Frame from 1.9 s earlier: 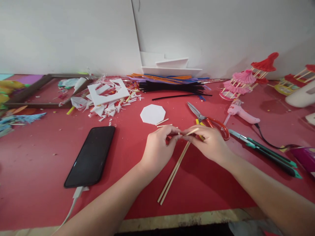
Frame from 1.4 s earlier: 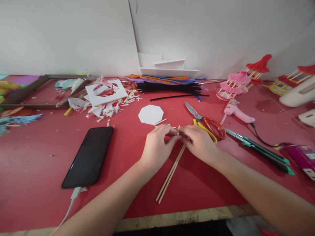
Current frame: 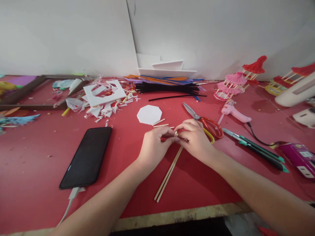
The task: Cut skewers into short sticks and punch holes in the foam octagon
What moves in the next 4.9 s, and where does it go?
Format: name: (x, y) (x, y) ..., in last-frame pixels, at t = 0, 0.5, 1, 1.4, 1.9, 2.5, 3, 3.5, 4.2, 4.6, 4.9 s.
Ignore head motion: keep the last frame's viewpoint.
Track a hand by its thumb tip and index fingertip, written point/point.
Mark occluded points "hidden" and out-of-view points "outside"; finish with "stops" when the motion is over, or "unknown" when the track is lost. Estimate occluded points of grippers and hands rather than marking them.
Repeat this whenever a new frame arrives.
scissors with red and yellow handles: (198, 118) (198, 118) (198, 118) (198, 118) (198, 118) (197, 118) (205, 122) (198, 132) stops
left hand: (176, 138)/(176, 137) (176, 138)/(175, 139) (175, 138)/(174, 138) (174, 138)/(175, 135) (175, 137)/(175, 137) (174, 138)/(175, 138) (176, 139)/(176, 138) (170, 142)/(177, 137) (172, 142)/(178, 138) stops
right hand: (173, 138)/(175, 141) (178, 135)/(176, 141) (177, 136)/(176, 141) (176, 139)/(177, 142) (176, 139)/(177, 143) (206, 133)/(207, 127) (203, 131)/(214, 125) (201, 138)/(210, 133) (201, 138)/(208, 133) (201, 137)/(207, 132) (200, 137)/(211, 134)

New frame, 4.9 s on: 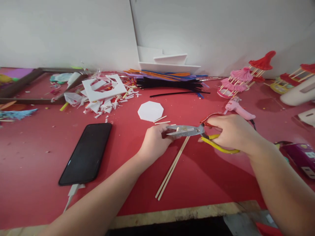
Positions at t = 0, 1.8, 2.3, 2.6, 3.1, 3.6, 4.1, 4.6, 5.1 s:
scissors with red and yellow handles: (201, 130) hidden (203, 117) (194, 126) (191, 131) stops
partly cut wooden skewer piece: (178, 130) (187, 100) (187, 100) (174, 118) (178, 128) (178, 128) (177, 127) (175, 127) (177, 129)
left hand: (175, 137)/(180, 134) (167, 132)/(169, 130) (162, 121)/(164, 121) (174, 123)/(173, 124) (174, 132)/(176, 133) (172, 133)/(177, 136) (170, 132)/(174, 137) (169, 131)/(172, 136) (170, 133)/(175, 135)

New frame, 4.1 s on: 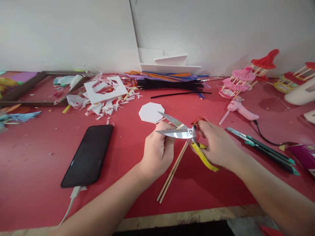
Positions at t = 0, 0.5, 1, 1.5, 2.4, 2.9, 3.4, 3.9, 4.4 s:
scissors with red and yellow handles: (191, 132) (190, 134) (192, 134) (193, 136) (194, 137) (196, 138) stops
partly cut wooden skewer piece: (178, 128) (176, 128) (179, 131) (180, 132) (180, 134) (181, 136) stops
left hand: (171, 134)/(175, 138) (170, 133)/(174, 137) (171, 135)/(176, 137) (172, 136)/(178, 139) (170, 138)/(175, 142) (174, 140)/(177, 146) (175, 140)/(179, 148) (175, 140)/(179, 148) (176, 139)/(178, 150)
right hand: (192, 142)/(201, 137) (190, 144)/(198, 138) (189, 144)/(200, 137) (192, 146)/(199, 137) (194, 145)/(203, 139) (199, 144)/(205, 138) stops

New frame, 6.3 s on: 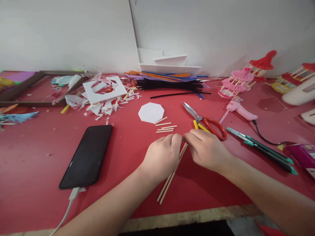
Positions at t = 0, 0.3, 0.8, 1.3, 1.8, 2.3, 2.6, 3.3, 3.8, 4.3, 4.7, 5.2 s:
partly cut wooden skewer piece: (183, 137) (183, 137) (182, 134) (182, 132) (176, 130) (171, 127) (167, 125) (158, 117) hidden hidden hidden hidden
long wooden skewer: (173, 170) (173, 170) (173, 170) (173, 170) (173, 170) (173, 170) (173, 169) (194, 109) (211, 103) (207, 105) stops
left hand: (170, 145)/(176, 148) (172, 145)/(177, 147) (175, 140)/(179, 141) (178, 137)/(180, 138) (175, 147)/(175, 151) (174, 140)/(174, 138) (168, 127)/(173, 130) (161, 120)/(162, 117) (168, 135)/(173, 127) (161, 132)/(165, 119) (164, 134)/(169, 126) (164, 135)/(170, 129)
right hand: (194, 142)/(190, 149) (193, 142)/(189, 148) (193, 138)/(186, 141) (189, 131)/(186, 134) (127, 86)/(134, 87) (171, 112)/(170, 110) (185, 162)/(180, 157) (197, 126)/(196, 123) (200, 117)/(201, 115) (198, 120)/(198, 118) (200, 119)/(200, 117) (200, 119)/(200, 117)

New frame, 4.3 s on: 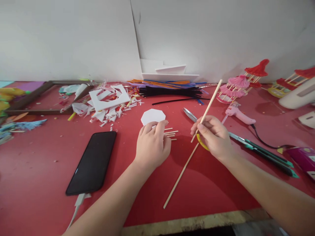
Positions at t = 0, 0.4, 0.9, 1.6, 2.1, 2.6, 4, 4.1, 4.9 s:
long wooden skewer: (207, 111) (208, 109) (207, 110) (208, 111) (202, 117) (195, 118) (192, 120) stops
left hand: (164, 137)/(168, 125) (166, 139)/(171, 131) (166, 140)/(172, 134) (169, 143)/(174, 141) (171, 137)/(178, 137) (179, 140)/(181, 139) (178, 146)/(179, 135) (180, 146)/(180, 136) (183, 146)/(182, 144)
right hand: (199, 125)/(199, 123) (201, 124)/(201, 122) (201, 124)/(200, 122) (200, 124)/(199, 122) (192, 130)/(194, 130) (188, 136)/(188, 134) (184, 140)/(183, 140) (184, 141)/(183, 141) (207, 133)/(206, 129)

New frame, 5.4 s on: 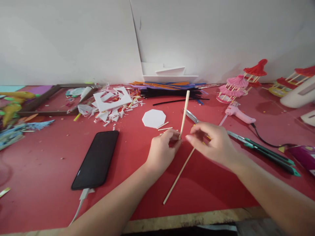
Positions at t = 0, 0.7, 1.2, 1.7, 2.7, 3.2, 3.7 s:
scissors with red and yellow handles: (197, 121) (197, 121) (197, 121) (197, 121) (197, 121) (199, 121) (218, 128)
long wooden skewer: (185, 115) (184, 123) (185, 113) (187, 115) (190, 115) (195, 117) (192, 114)
right hand: (191, 135)/(193, 134) (185, 138)/(183, 138) (184, 138)/(181, 139) (183, 140)/(179, 140) (196, 134)/(195, 132) (211, 133)/(214, 129) (222, 139)/(228, 128)

